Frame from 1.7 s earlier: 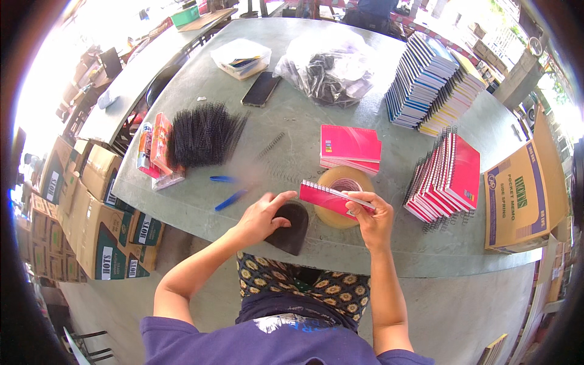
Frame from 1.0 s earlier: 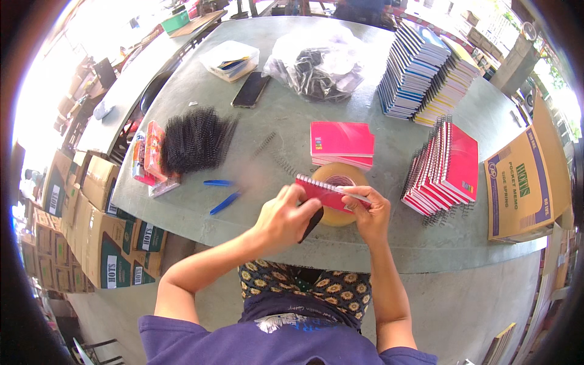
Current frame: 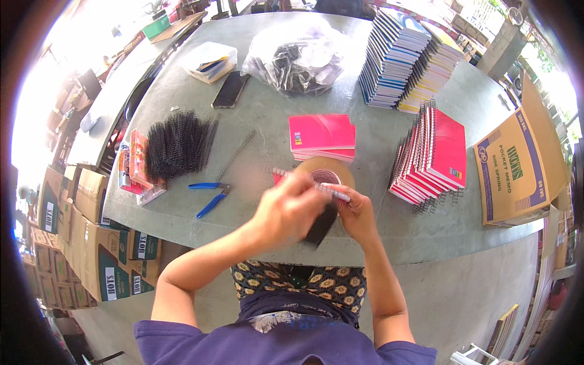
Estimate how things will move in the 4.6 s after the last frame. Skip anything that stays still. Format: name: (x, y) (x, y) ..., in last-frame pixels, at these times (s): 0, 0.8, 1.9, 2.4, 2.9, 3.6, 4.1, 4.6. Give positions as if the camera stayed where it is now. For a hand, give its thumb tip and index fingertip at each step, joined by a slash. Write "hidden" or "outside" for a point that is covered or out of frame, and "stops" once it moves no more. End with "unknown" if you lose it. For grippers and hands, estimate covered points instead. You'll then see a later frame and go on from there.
red pocket notebook: (327, 189) (342, 197) (332, 201) (336, 202) (331, 203) (337, 205) (301, 192) (371, 154)
black rubber pad: (320, 224) (269, 230) stops
black spiral coil: (284, 172) hidden (334, 190) (340, 198) (336, 194) (346, 198) (301, 181) (375, 144)
left hand: (317, 210)/(325, 196) (339, 201)/(338, 189) (324, 196)/(329, 177) (332, 200)/(332, 188) (328, 200)/(325, 185) (340, 206)/(339, 191) (352, 215)/(357, 203) (338, 166)/(339, 134)
right hand: (329, 201)/(325, 186) (343, 202)/(342, 189) (337, 203)/(339, 190) (339, 203)/(339, 192) (341, 200)/(337, 186) (346, 205)/(341, 200) (348, 208)/(345, 202) (403, 181)/(400, 165)

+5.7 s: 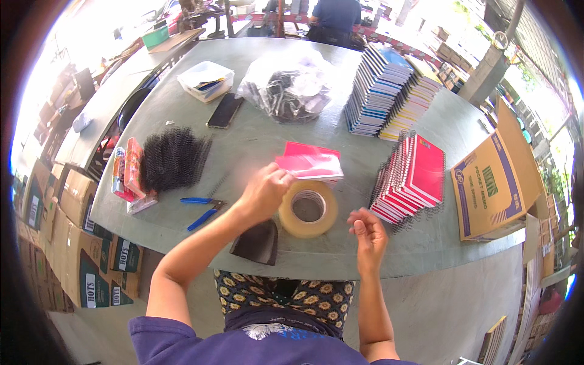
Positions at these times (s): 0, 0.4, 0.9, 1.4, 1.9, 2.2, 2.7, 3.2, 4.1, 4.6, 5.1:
red pocket notebook: (308, 164) (332, 201) (299, 200) (296, 206) (295, 209) (294, 207) (292, 216) (294, 212) (302, 218) (309, 208) (315, 214)
black rubber pad: (257, 242) (257, 242) (257, 242) (257, 242) (257, 242) (257, 242) (257, 242) (257, 242) (259, 198) (270, 198) (286, 211)
black spiral coil: (233, 168) (232, 166) (247, 178) (270, 197) (275, 194) (273, 194) (269, 197) (280, 198) (283, 195) hidden hidden
left hand: (287, 186)/(295, 175) (226, 191)/(218, 187) (220, 164)/(222, 145) (276, 204)/(273, 195) (273, 201)/(274, 191) (273, 202)/(275, 193) (275, 205)/(270, 196) (282, 196)/(272, 190) (251, 209)/(251, 196) (257, 190)/(264, 179) (276, 207)/(285, 195)
right hand: (359, 220)/(359, 212) (342, 198)/(345, 190) (292, 198)/(296, 187) (294, 198)/(293, 194) (294, 200)/(291, 193) (295, 199)/(291, 192) (285, 202)/(285, 197) (289, 212)/(292, 197) (312, 217)/(316, 203) (319, 214)/(318, 202) (319, 217)/(317, 208)

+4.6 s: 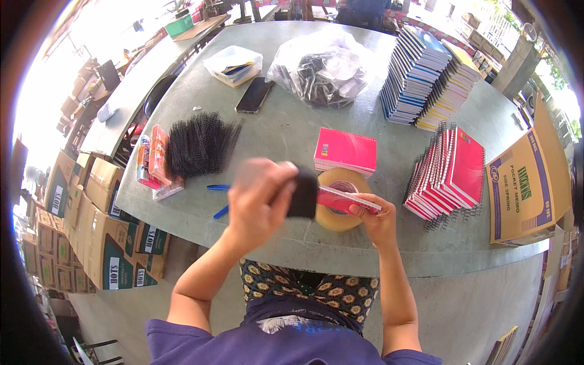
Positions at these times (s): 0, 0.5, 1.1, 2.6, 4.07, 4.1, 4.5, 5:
red pocket notebook: (341, 200) (347, 207) (348, 206) (358, 211) (357, 212) (357, 212) (352, 209) (353, 214)
black rubber pad: (300, 193) (317, 207) (320, 194) (306, 238) stops
left hand: (287, 182)/(294, 171) (306, 200)/(316, 188) (311, 195)/(315, 181) (346, 215)/(350, 204) (350, 209)/(354, 201) (351, 210)/(355, 201) (347, 209)/(353, 186) (342, 211)/(346, 192)
right hand: (351, 208)/(351, 195) (351, 210)/(350, 200) (350, 210)/(351, 199) (358, 211)/(360, 198) (363, 212)/(361, 198) (364, 212)/(361, 198) (358, 209)/(357, 200) (364, 213)/(362, 197)

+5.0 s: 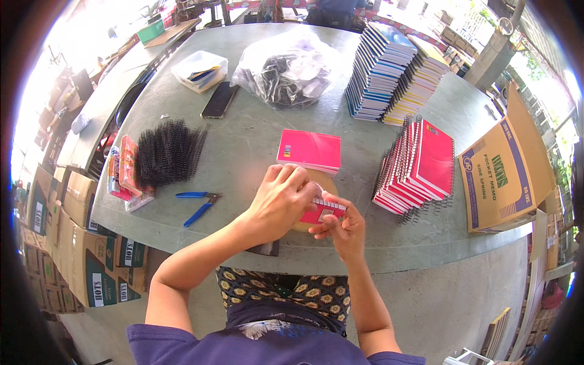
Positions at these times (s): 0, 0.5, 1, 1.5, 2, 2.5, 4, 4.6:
red pocket notebook: (319, 213) (323, 217) (289, 198) (285, 203) (320, 213) (417, 177) (435, 149) (431, 148)
black spiral coil: (326, 203) (334, 208) (288, 189) (284, 193) (323, 203) (418, 189) (419, 133) (416, 125)
left hand: (308, 210)/(311, 191) (321, 212)/(323, 196) (337, 224)/(343, 213) (335, 227)/(342, 215) (287, 209)/(294, 191) (343, 176)/(349, 160) (418, 151)/(409, 134) (419, 142)/(415, 130)
right hand: (331, 210)/(329, 195) (332, 215)/(328, 209) (335, 218)/(332, 212) (335, 219)/(331, 213) (346, 216)/(343, 209) (431, 220)/(491, 167) (454, 144)/(437, 136) (450, 133)/(439, 127)

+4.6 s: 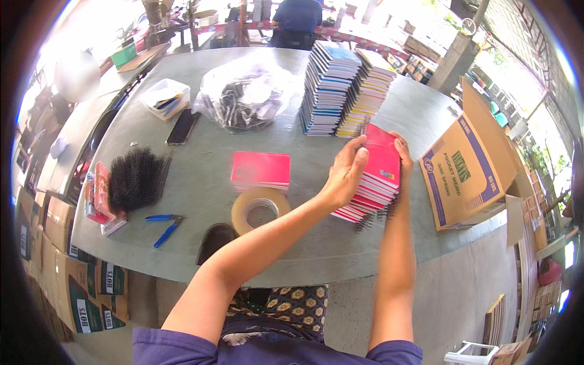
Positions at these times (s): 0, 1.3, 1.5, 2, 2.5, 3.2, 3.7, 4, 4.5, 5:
red pocket notebook: (261, 168) (264, 208) (257, 212) (250, 212) (245, 215) (245, 213) (254, 218) (270, 208) (266, 217) (258, 225)
black rubber pad: (216, 242) (216, 242) (216, 242) (216, 242) (216, 242) (216, 242) (225, 248) (231, 256) (157, 208) (154, 202)
black spiral coil: (364, 135) (363, 147) stops
black spiral coil: hidden (184, 167) (189, 172) (203, 187) (223, 207) (223, 205) (211, 207) (215, 197) (234, 207) hidden
left hand: (364, 150)/(363, 140) (174, 186)/(169, 182) (149, 169)/(146, 159) (222, 219)/(221, 193) (223, 213)/(220, 205) (213, 213)/(212, 210) (232, 250)/(221, 237) (224, 253)/(229, 227) (150, 202)/(121, 178) (143, 197)/(116, 173)
right hand: (402, 139)/(392, 134) (257, 213)/(260, 204) (248, 204)/(251, 200) (243, 213)/(242, 205) (238, 209)/(235, 201) (237, 209)/(237, 201) (260, 219)/(262, 206) (275, 211)/(275, 202) (271, 221)/(271, 207) (268, 229)/(278, 200)

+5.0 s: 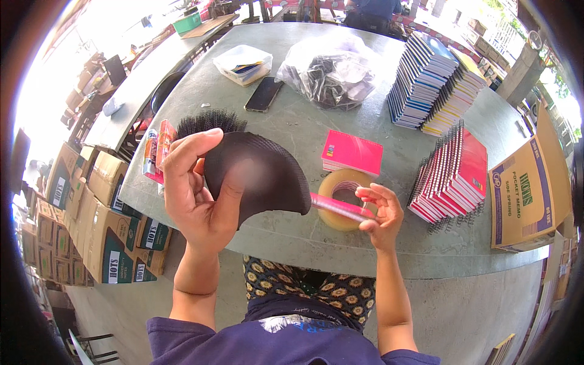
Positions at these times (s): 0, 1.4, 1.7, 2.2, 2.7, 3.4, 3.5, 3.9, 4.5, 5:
red pocket notebook: (343, 209) (353, 203) (352, 201) (362, 201) (369, 207) (362, 205) (369, 209) (371, 207) (329, 192) (359, 187)
black rubber pad: (258, 175) (318, 209) (323, 193) (344, 201) (360, 198) (306, 239) stops
black spiral coil: hidden hidden hidden hidden hidden (365, 200) (372, 203) (371, 205) (329, 184) (367, 186)
left hand: (243, 168)/(210, 135) (306, 202)/(316, 188) (310, 186)/(316, 172) (329, 184)/(337, 172) (348, 183)/(357, 169) (360, 204)/(364, 190) (373, 208)/(375, 196) (372, 207)/(379, 200) (374, 218)/(378, 209) (332, 194)/(335, 185)
right hand: (358, 215)/(370, 187) (355, 210)/(353, 198) (349, 208)/(345, 197) (359, 207)/(355, 194) (355, 211)/(348, 196) (366, 211)/(365, 202) (368, 211)/(366, 203) (368, 211)/(366, 204) (373, 212)/(373, 204) (392, 211)/(394, 199)

